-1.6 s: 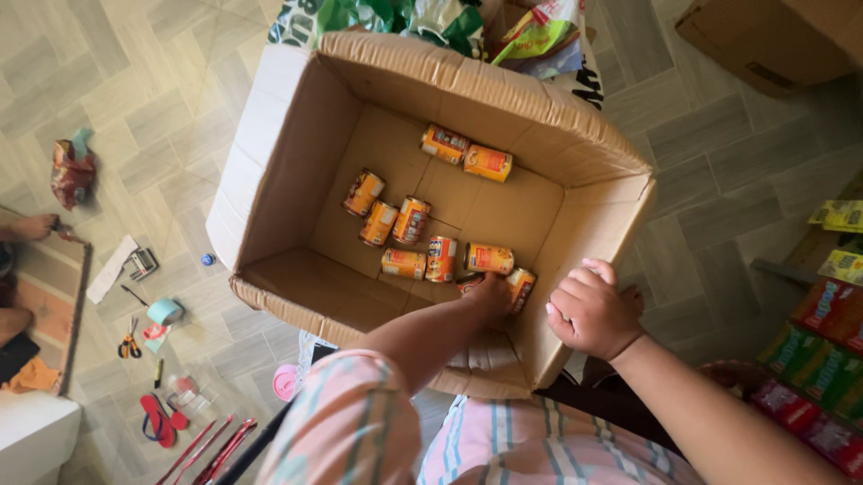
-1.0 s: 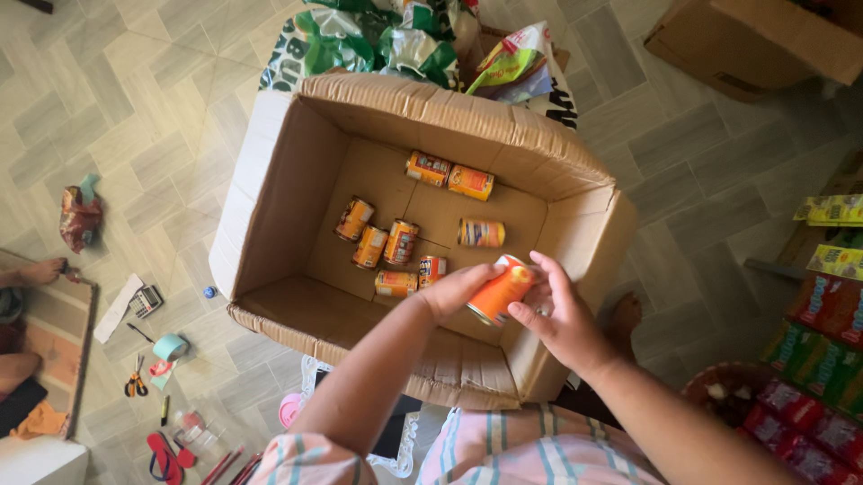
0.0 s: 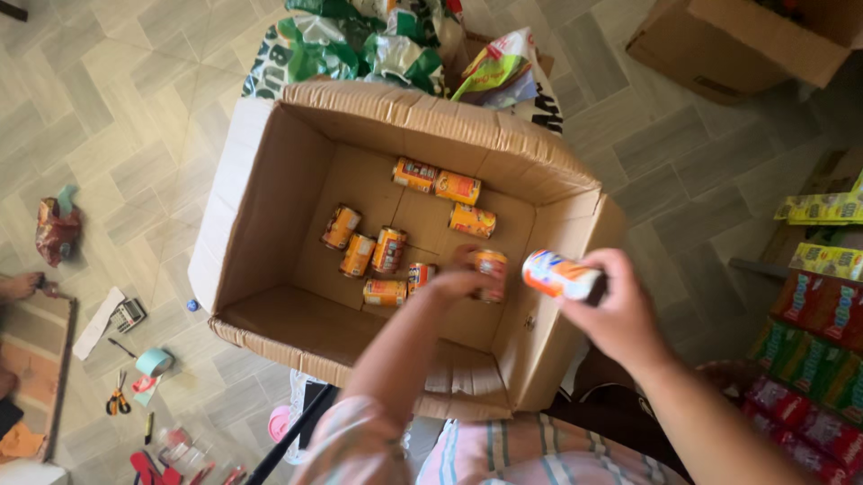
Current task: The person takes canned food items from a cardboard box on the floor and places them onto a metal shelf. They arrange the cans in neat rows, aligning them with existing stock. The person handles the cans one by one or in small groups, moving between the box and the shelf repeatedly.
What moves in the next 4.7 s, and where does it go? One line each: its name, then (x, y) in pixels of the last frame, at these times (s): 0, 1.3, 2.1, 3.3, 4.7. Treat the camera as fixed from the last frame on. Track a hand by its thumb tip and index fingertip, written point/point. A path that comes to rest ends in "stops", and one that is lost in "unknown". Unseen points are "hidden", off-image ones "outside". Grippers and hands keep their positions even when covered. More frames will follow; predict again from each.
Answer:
orange Mega sardine can: (561, 276) (549, 273) outside hidden hidden
orange Mega sardine can: (388, 251) (397, 245) (794, 367) hidden hidden
orange can with silver lid: (489, 275) (479, 332) hidden hidden hidden
left hand: (495, 264)/(488, 249) (406, 248)/(386, 234) (818, 365)/outside unknown
right hand: (562, 297)/(584, 266) (564, 278)/(529, 267) outside unknown

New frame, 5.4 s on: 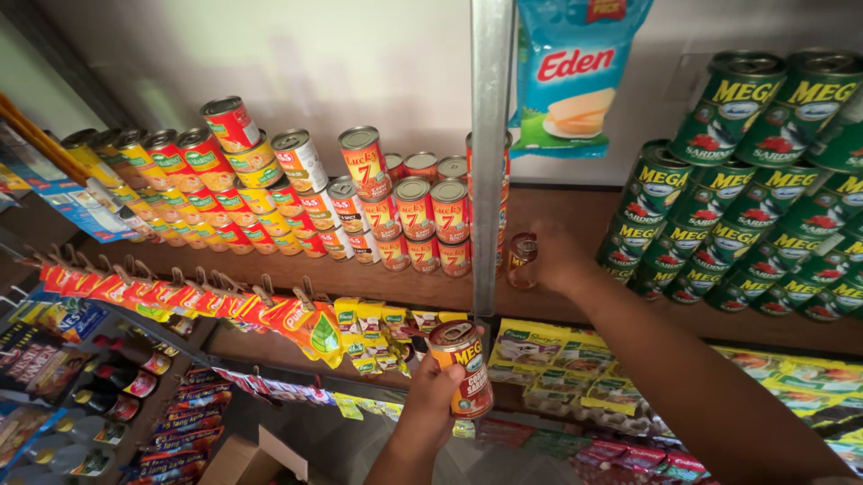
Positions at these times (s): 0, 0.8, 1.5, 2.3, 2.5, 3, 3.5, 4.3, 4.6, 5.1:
orange Mega sardine can: (461, 368) (512, 327) (526, 223) (526, 216) (526, 213) hidden hidden hidden hidden hidden
left hand: (459, 366)/(472, 333) (501, 333)/(496, 310) (455, 344)/(463, 332) (450, 348)/(456, 336) (437, 361)/(442, 349) outside outside outside outside outside
right hand: (516, 279)/(532, 236) (522, 358)/(512, 300) (508, 244)/(537, 199) (520, 255)/(527, 214) (512, 260)/(518, 214) outside outside outside outside outside

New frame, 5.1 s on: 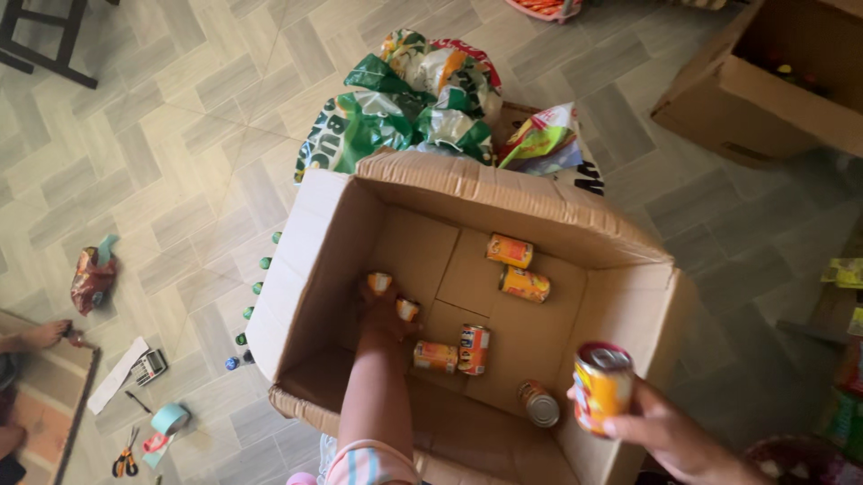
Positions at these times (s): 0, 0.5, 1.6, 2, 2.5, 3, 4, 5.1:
orange Mega sardine can: (601, 388) (798, 478) hidden hidden hidden hidden hidden hidden
orange can with red label panel: (379, 287) (376, 276) outside hidden hidden hidden hidden hidden
orange can with red label panel: (406, 313) (401, 280) outside hidden hidden outside hidden hidden
left hand: (420, 329)/(397, 287) (434, 295)/(404, 277) unknown
right hand: (607, 423)/(578, 374) (797, 464)/(713, 413) unknown

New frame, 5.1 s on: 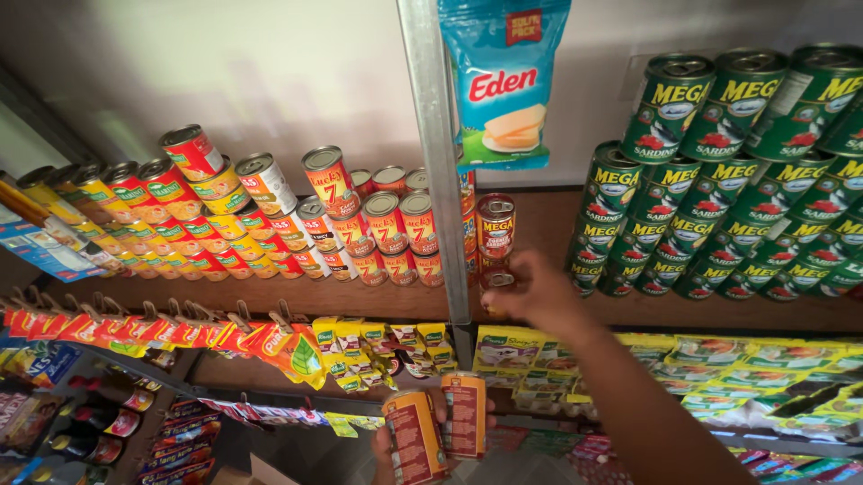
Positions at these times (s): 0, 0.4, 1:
left hand: (379, 425)/(441, 417) (381, 436)/(439, 424) (380, 443)/(439, 433)
right hand: (498, 293)/(517, 268) (505, 270)/(499, 241) (493, 268)/(499, 230)

